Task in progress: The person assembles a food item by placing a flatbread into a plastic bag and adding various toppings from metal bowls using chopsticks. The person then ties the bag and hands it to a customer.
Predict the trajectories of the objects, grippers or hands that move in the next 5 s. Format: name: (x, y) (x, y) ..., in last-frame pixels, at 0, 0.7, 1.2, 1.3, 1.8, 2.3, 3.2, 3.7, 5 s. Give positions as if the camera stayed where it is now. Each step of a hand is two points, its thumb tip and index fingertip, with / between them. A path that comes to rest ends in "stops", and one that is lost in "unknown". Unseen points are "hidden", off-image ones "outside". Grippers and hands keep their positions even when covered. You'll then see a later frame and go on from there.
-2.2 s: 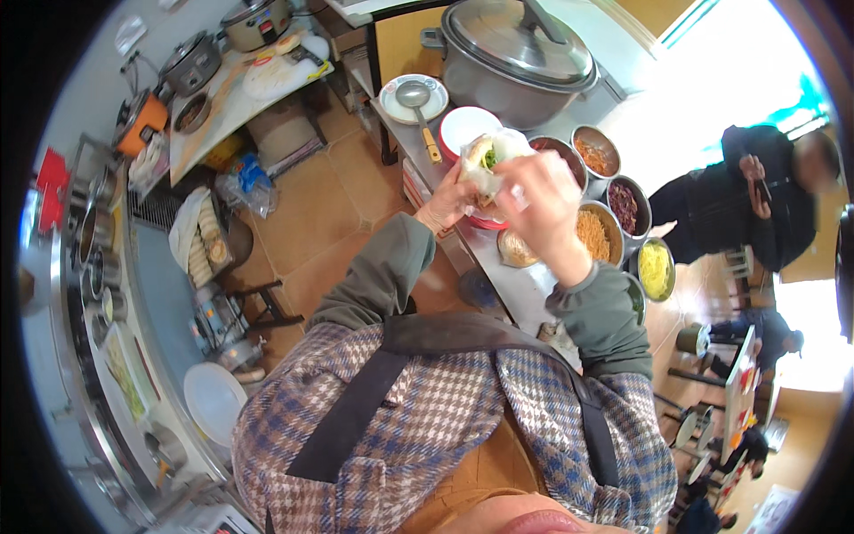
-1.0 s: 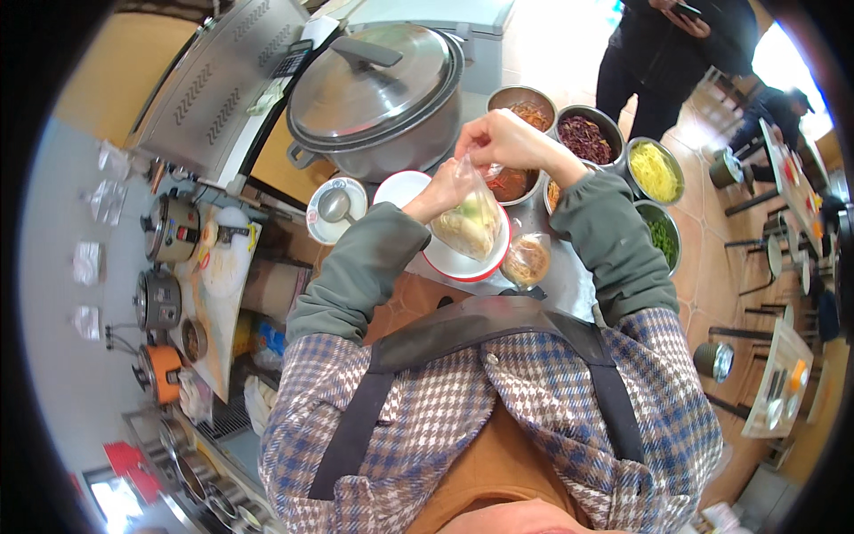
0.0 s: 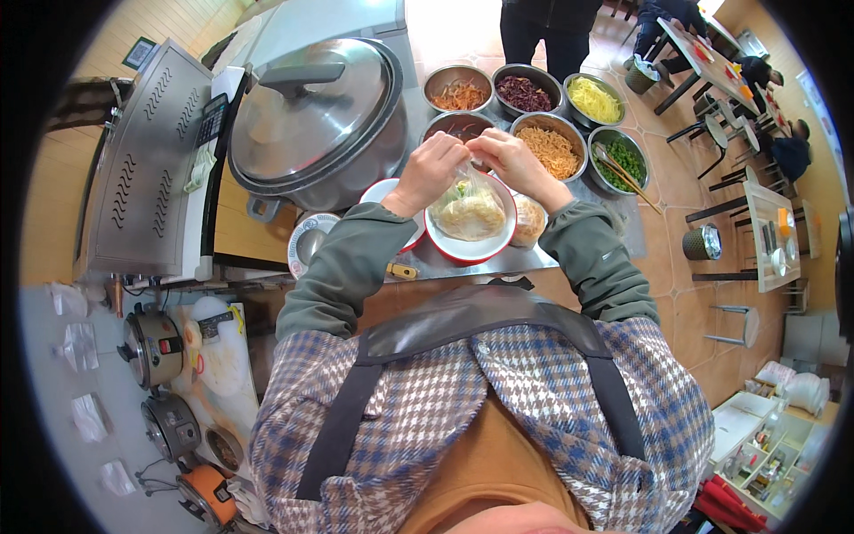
filled flatbread in a clear bag: (470, 211) (462, 212) (465, 213) (464, 212) (463, 215) (464, 213) (574, 218) (561, 237) hidden
left hand: (463, 161)/(464, 156) (412, 178)/(427, 187) (457, 172)/(463, 178) (451, 173)/(460, 177) (456, 183)/(453, 173) (454, 182)/(447, 175) (593, 205)/(593, 193) (322, 369)/(321, 365) (91, 416)/(89, 418)
right hand: (474, 162)/(467, 146) (505, 184)/(502, 180) (477, 180)/(467, 170) (487, 183)/(480, 174) (462, 177)/(454, 174) (466, 180)/(460, 176) (577, 212)/(585, 202) (577, 171)/(581, 159) (193, 330)/(194, 329)

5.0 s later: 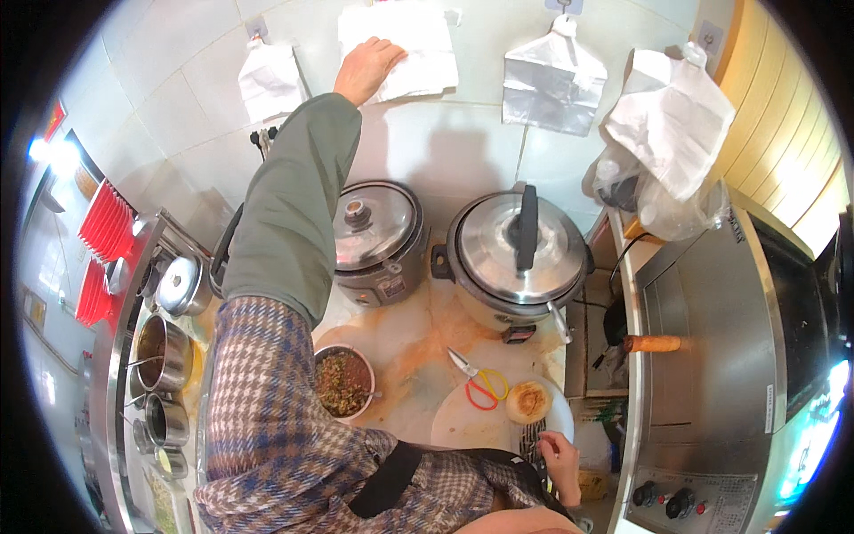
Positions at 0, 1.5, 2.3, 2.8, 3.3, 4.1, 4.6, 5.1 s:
round toasted flatbread: (528, 400) (528, 400) (528, 400) (527, 395) (521, 440) (483, 456) outside hidden
clear plastic bag: (400, 56) (443, 382) (458, 425) (451, 406) (454, 403) (467, 470) outside hidden
left hand: (403, 62)/(399, 56) (407, 366)/(418, 368) (439, 395)/(436, 388) (425, 386)/(422, 379) (435, 399)/(430, 388) (432, 494)/(453, 498) outside outside
right hand: (543, 442)/(542, 436) (483, 406)/(478, 405) (497, 452)/(500, 461) (532, 392)/(556, 390) (522, 442)/(534, 428) (489, 458)/(496, 448) outside unknown

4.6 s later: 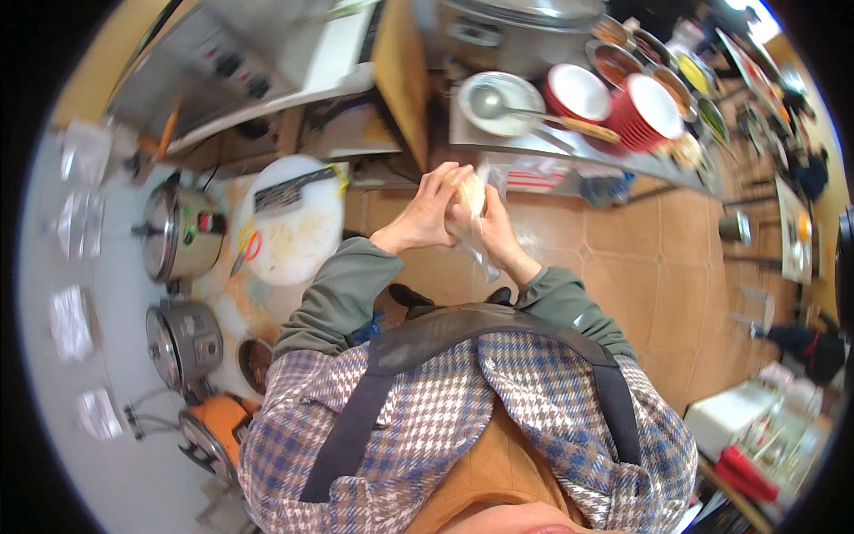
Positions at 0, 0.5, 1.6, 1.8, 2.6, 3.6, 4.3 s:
round toasted flatbread: (468, 195) (679, 212) (712, 149) (712, 126) (711, 123) (644, 109) (655, 105)
clear plastic bag: (480, 216) (680, 224) (685, 165) (699, 140) (703, 141) (647, 128) (657, 125)
pair of wooden chopsticks: hidden (719, 138) (719, 138) (721, 141) (711, 133) (634, 55) (624, 43)
left hand: (453, 236)/(467, 167) (651, 237)/(663, 180) (701, 161)/(693, 143) (713, 146)/(681, 114) (713, 140)/(681, 108) (647, 114)/(623, 114) (658, 107)/(630, 107)
right hand: (452, 208)/(468, 180) (678, 254)/(699, 239) (699, 154)/(693, 159) (705, 117)/(701, 118) (722, 141)/(719, 134) (626, 55)/(619, 53) (613, 30)/(609, 33)

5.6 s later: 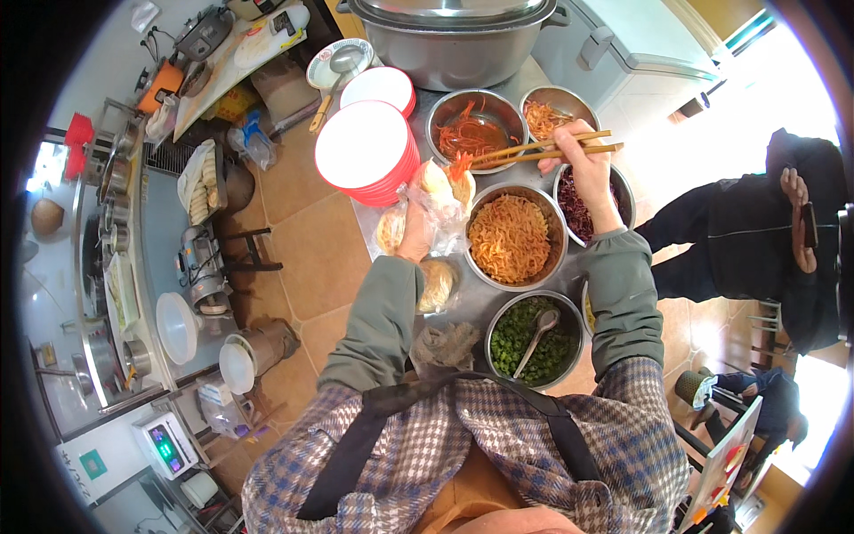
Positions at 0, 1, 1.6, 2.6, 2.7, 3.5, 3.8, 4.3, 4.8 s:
round toasted flatbread: (444, 188) (448, 186) (449, 184) (451, 183) (451, 183) (451, 184) (448, 190) (473, 161) (513, 132)
clear plastic bag: (438, 218) (448, 210) (446, 210) (446, 210) (447, 210) (446, 212) (443, 217) (456, 198) (496, 152)
pair of wooden chopsticks: (540, 151) (499, 131) (518, 142) (494, 153) (497, 152) (509, 149) (548, 152) (591, 131) (607, 140)
left hand: (444, 188)/(437, 164) (460, 189)/(435, 174) (455, 186)/(437, 164) (455, 188)/(437, 165) (455, 189)/(437, 165) (445, 186)/(434, 168) (419, 184)/(428, 174) (458, 154)/(467, 140) (507, 134)/(499, 105)
right hand: (555, 134)/(550, 140) (487, 132)/(488, 128) (526, 126)/(521, 133) (493, 154)/(491, 154) (496, 153)/(495, 155) (505, 142)/(504, 148) (550, 142)/(547, 152) (599, 123)/(594, 127) (625, 136)/(617, 140)

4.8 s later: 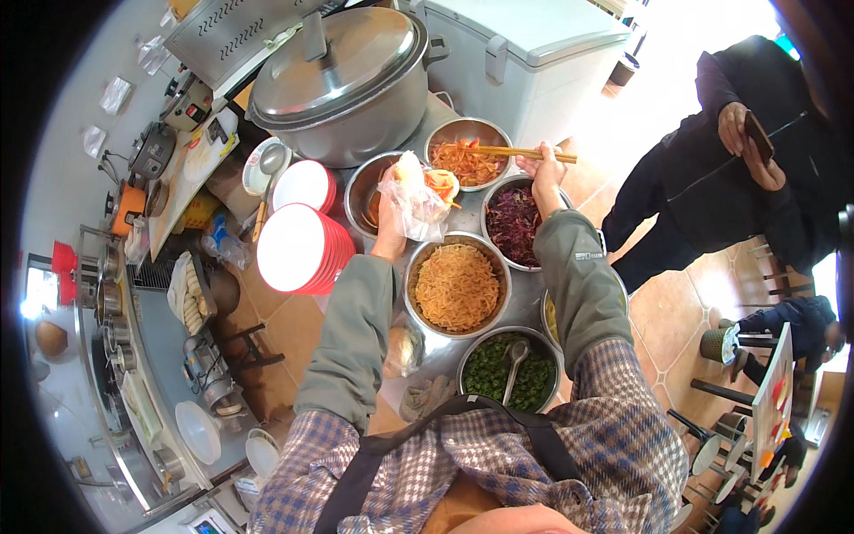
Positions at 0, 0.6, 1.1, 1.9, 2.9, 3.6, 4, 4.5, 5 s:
round toasted flatbread: (424, 186) (439, 193) (449, 249) (451, 288) (413, 302) (429, 360) (438, 396) (504, 355) (540, 325)
clear plastic bag: (415, 211) (430, 231) (433, 288) (437, 324) (401, 332) (410, 391) (418, 424) (476, 385) (513, 350)
pair of wooden chopsticks: (523, 154) (547, 177) (570, 218) (575, 293) (547, 283) (520, 424) (620, 385) (629, 319) (643, 326)
left hand: (417, 192)/(406, 164) (445, 212)/(442, 166) (449, 271)/(443, 234) (444, 310)/(455, 254) (418, 329)/(394, 274) (416, 401)/(448, 320) (424, 425)/(454, 362) (490, 381)/(505, 327) (547, 339)/(552, 299)
right hand: (544, 140)/(539, 147) (557, 157)/(550, 162) (586, 201)/(580, 209) (602, 270)/(593, 277) (573, 269)/(569, 273) (553, 417)/(546, 416) (647, 380)/(638, 377) (649, 313)/(640, 315) (662, 325)/(654, 326)

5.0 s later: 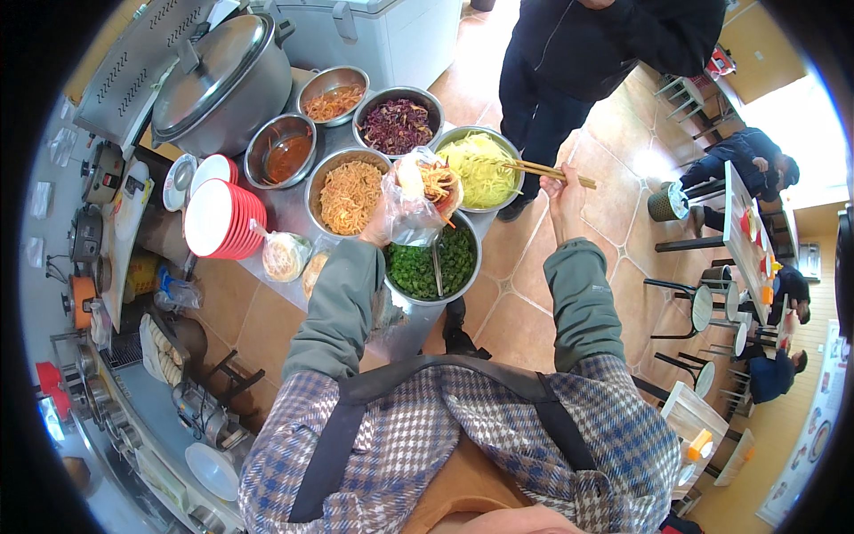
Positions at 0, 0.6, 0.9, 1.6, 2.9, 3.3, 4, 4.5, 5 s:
round toasted flatbread: (426, 186) (438, 194) (425, 201) (412, 201) hidden (324, 273) (327, 278) (363, 268) (396, 268)
clear plastic bag: (412, 218) (424, 231) (412, 240) (399, 236) hidden (320, 318) (321, 318) (351, 306) (376, 306)
pair of wooden chopsticks: (547, 171) (521, 142) (549, 156) (554, 168) (488, 225) stops
metal spoon: (436, 264) (436, 264) (436, 264) (436, 264) (433, 251) (435, 250) (445, 237) (458, 219) (450, 232)
left hand: (433, 190)/(431, 163) (440, 194)/(448, 172) (409, 188)/(431, 174) (403, 212)/(418, 177) unknown
right hand: (566, 164)/(559, 167) (528, 112)/(533, 126) (609, 127)/(595, 136) (582, 155)/(576, 159) (444, 272)/(436, 271) (447, 263)/(443, 262) (450, 224)/(450, 229) (486, 196)/(480, 203) (484, 211)/(480, 214)

